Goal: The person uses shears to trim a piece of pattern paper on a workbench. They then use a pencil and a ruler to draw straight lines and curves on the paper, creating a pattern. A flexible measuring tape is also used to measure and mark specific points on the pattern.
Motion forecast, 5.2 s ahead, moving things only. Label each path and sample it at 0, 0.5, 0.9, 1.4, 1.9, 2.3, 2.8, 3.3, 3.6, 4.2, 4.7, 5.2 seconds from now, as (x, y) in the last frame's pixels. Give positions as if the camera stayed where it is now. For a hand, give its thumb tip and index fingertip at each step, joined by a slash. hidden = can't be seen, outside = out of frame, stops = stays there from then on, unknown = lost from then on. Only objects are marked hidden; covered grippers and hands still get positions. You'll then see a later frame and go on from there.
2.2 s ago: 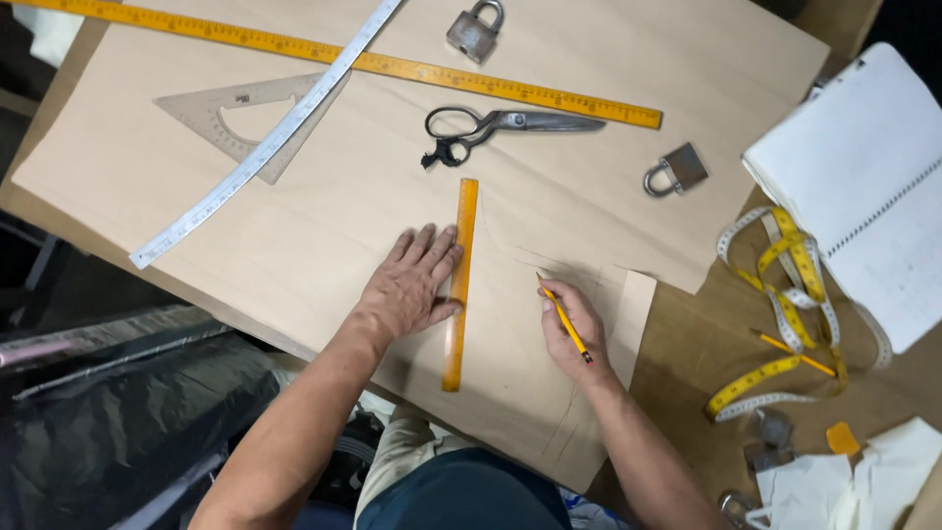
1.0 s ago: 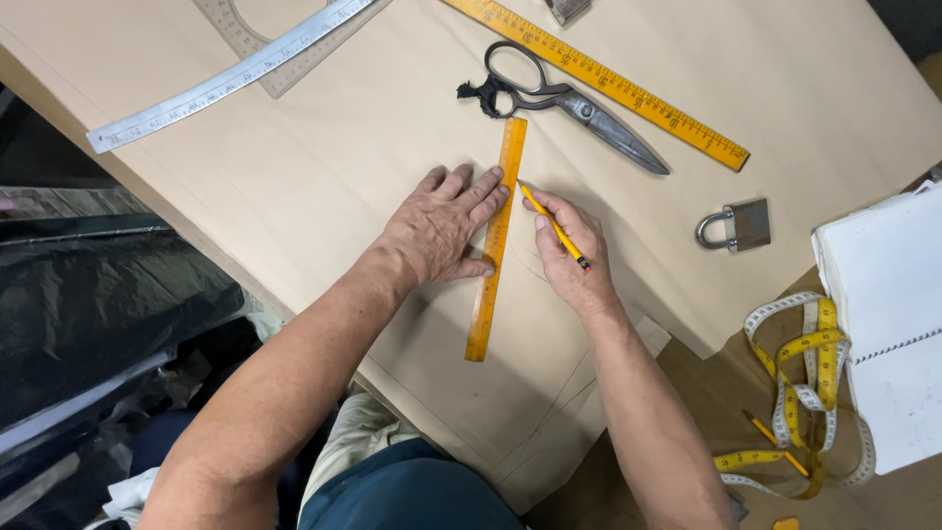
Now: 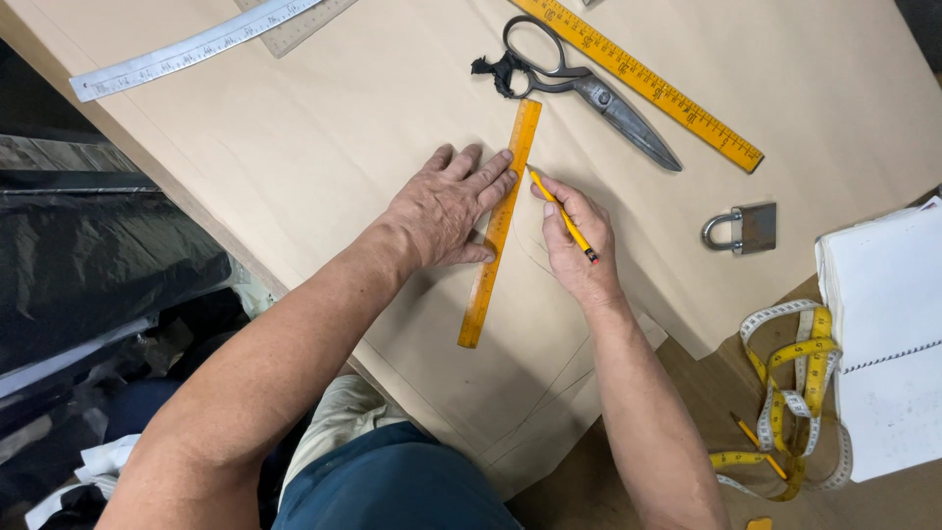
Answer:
short orange ruler: (499, 224) (499, 223) (500, 224) (500, 228) (501, 233) (502, 235) (505, 243) (509, 251) (513, 259) (520, 266) (528, 272) (539, 274)
yellow pencil: (562, 213) (560, 220) (559, 226) (558, 230) (558, 230) (559, 238) (558, 243) (561, 248) (563, 243) (565, 245) (570, 245) (573, 245)
right hand: (549, 207)/(539, 180) (546, 214)/(535, 186) (546, 220)/(533, 193) (547, 224)/(533, 200) (546, 224)/(531, 200) (546, 233)/(528, 209) (547, 240)/(529, 216) (548, 246)/(530, 221) (550, 241)/(531, 219) (550, 244)/(528, 225) stops

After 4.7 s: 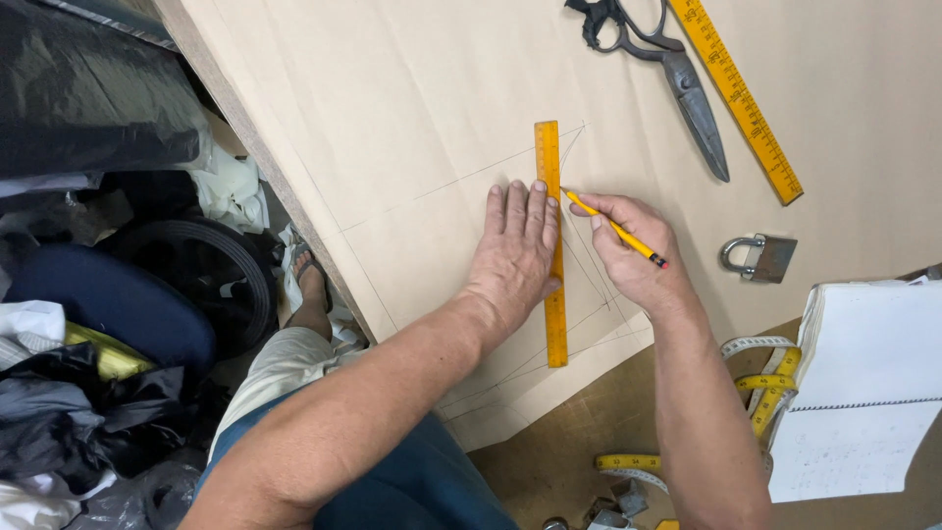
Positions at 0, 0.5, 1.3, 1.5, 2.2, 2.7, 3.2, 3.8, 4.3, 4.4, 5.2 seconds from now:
short orange ruler: (553, 244) (560, 250) (570, 256) (573, 258) (527, 255) (451, 173) (334, 93) (415, 224) (428, 205) (424, 179) (414, 125)
yellow pencil: (614, 228) (617, 230) (623, 236) (623, 237) (600, 368) (536, 373) (437, 379) (473, 361) (430, 321) (411, 283) (432, 222)
left hand: (555, 286)/(552, 205) (566, 289)/(555, 212) (582, 293)/(562, 223) (584, 287)/(563, 227) (537, 285)/(521, 209) (462, 216)/(475, 114) (316, 117)/(367, 116) (373, 231)/(421, 215) (345, 138)/(376, 141) (336, 89)/(365, 106) (292, 14)/(340, 21)
right hand: (593, 221)/(576, 202) (595, 224)/(578, 203) (601, 229)/(583, 213) (599, 229)/(582, 211) (602, 369)/(620, 339) (531, 370)/(574, 360) (408, 389)/(472, 374) (443, 381)/(436, 394) (396, 342)/(388, 348) (374, 299)/(376, 300) (399, 240)/(394, 250)

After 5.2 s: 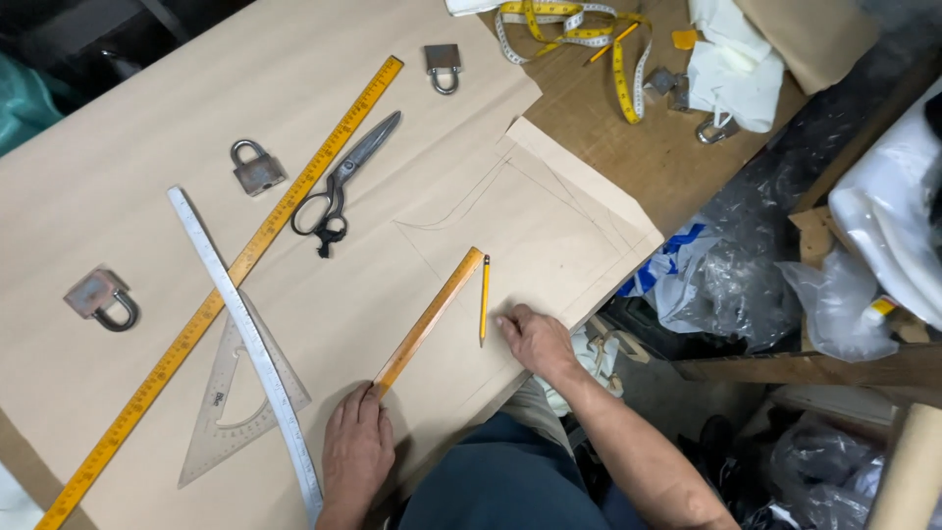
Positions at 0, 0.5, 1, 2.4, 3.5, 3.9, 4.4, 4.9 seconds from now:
yellow and white measuring tape: (586, 37) (586, 37) (578, 37) outside (541, 249) (449, 254) (436, 248) (437, 245)
left hand: (384, 412)/(379, 386) (439, 376)/(432, 348) (514, 319)/(503, 301) (535, 230)/(523, 218) unknown
right hand: (498, 319)/(507, 322) (514, 318)/(514, 315) (633, 119)/(634, 110) outside (608, 131)/(609, 121) (609, 177)/(605, 167) (584, 217)/(580, 205) (597, 227)/(590, 204)

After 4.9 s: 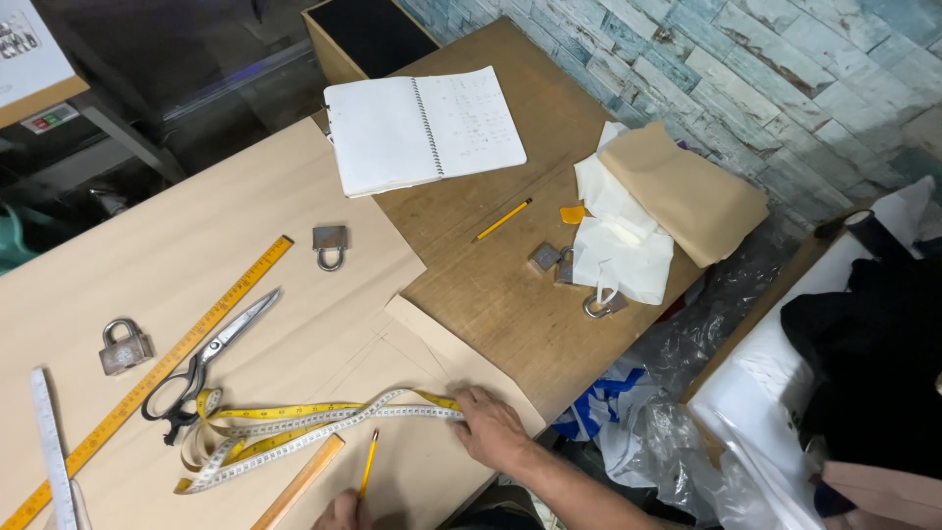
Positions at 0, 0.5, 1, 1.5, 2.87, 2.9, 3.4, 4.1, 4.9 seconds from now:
yellow pencil: (367, 471) (438, 334) (442, 321) stops
yellow and white measuring tape: (294, 427) (281, 424) (291, 431) (287, 430) outside outside (187, 526) (225, 492) (223, 492)
left hand: (363, 504)/(358, 503) (433, 377)/(424, 367) (268, 492)/(262, 480) (271, 455)/(272, 438) outside outside (347, 484)/(334, 462) (354, 385)/(351, 383) (356, 367)/(351, 371)
right hand: (451, 422)/(451, 392) (466, 435)/(451, 419) (446, 434)/(453, 407) (447, 424)/(445, 412) outside/(243, 495) (243, 525)/(240, 492) (348, 452)/(351, 456) (405, 353)/(398, 339) (404, 350)/(402, 341)

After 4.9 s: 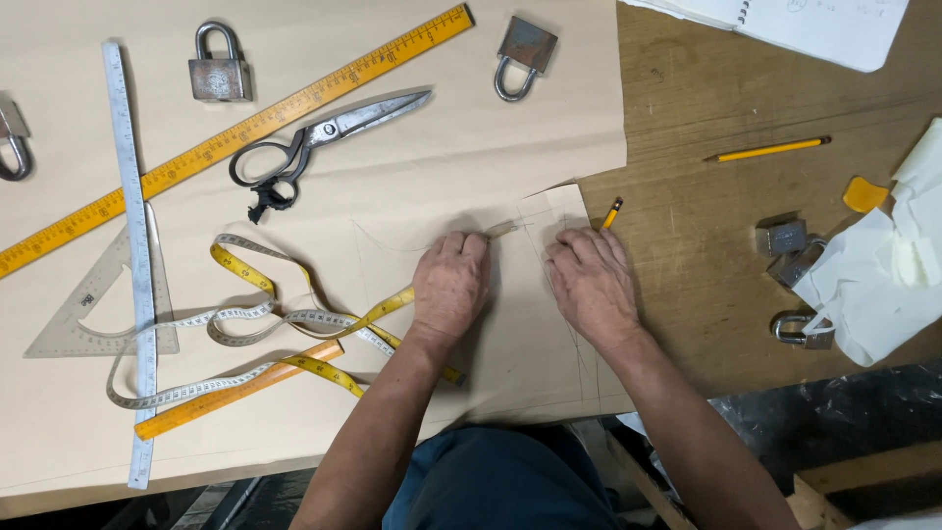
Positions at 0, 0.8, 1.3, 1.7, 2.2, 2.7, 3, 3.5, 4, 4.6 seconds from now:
yellow and white measuring tape: (302, 319) (293, 321) (281, 321) (277, 323) (265, 318) (274, 299) (273, 297) (273, 280) (283, 275) (285, 277)
left hand: (483, 250)/(475, 251) (482, 252)/(477, 251) (395, 275)/(393, 275) (392, 275)/(391, 277) (361, 277)/(360, 277) (343, 243)/(350, 244) (343, 243)/(348, 246) (321, 222)/(326, 226) (333, 210)/(338, 215) (343, 216)/(347, 217)
right hand: (548, 263)/(549, 249) (503, 235)/(502, 227) (507, 233)/(505, 233) (474, 249)/(469, 239) (426, 260)/(424, 255) (425, 259)/(427, 259) (385, 261)/(392, 251) (385, 254)/(391, 258) stops

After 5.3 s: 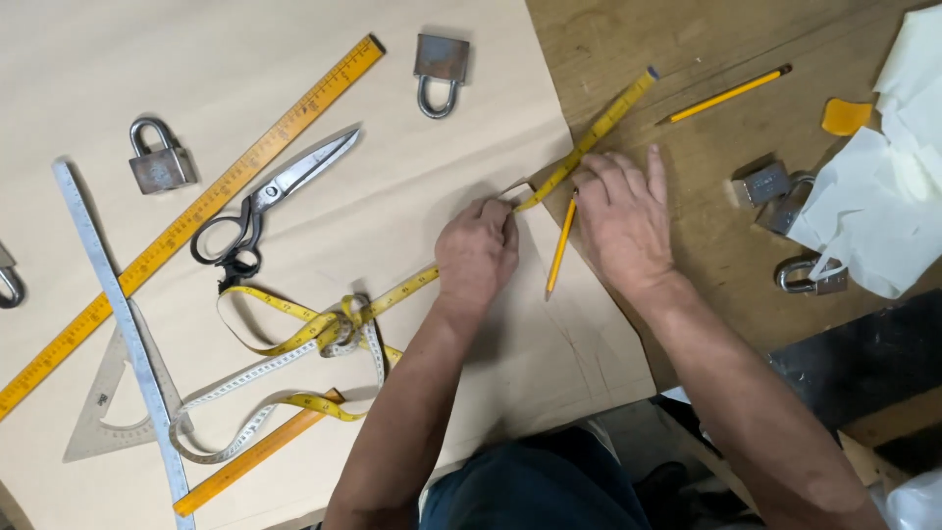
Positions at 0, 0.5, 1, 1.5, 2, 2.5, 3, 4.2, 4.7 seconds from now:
yellow and white measuring tape: (346, 324) (361, 314) (355, 316) (334, 333) (299, 346) (283, 350) (291, 337) (291, 323) (274, 331)
left hand: (507, 217)/(505, 215) (522, 205)/(519, 204) (521, 208)/(515, 211) (407, 311)/(407, 304) (365, 299)/(363, 304) (358, 303)/(358, 308) (314, 297)/(301, 293) (285, 268)/(294, 263) (239, 305)/(238, 295)
right hand: (577, 197)/(576, 178) (549, 198)/(546, 183) (529, 201)/(536, 193) (534, 206)/(534, 200) (533, 206)/(528, 199) (381, 288)/(385, 284) (389, 288)/(389, 286) (344, 290)/(354, 290) (367, 288)/(365, 281)

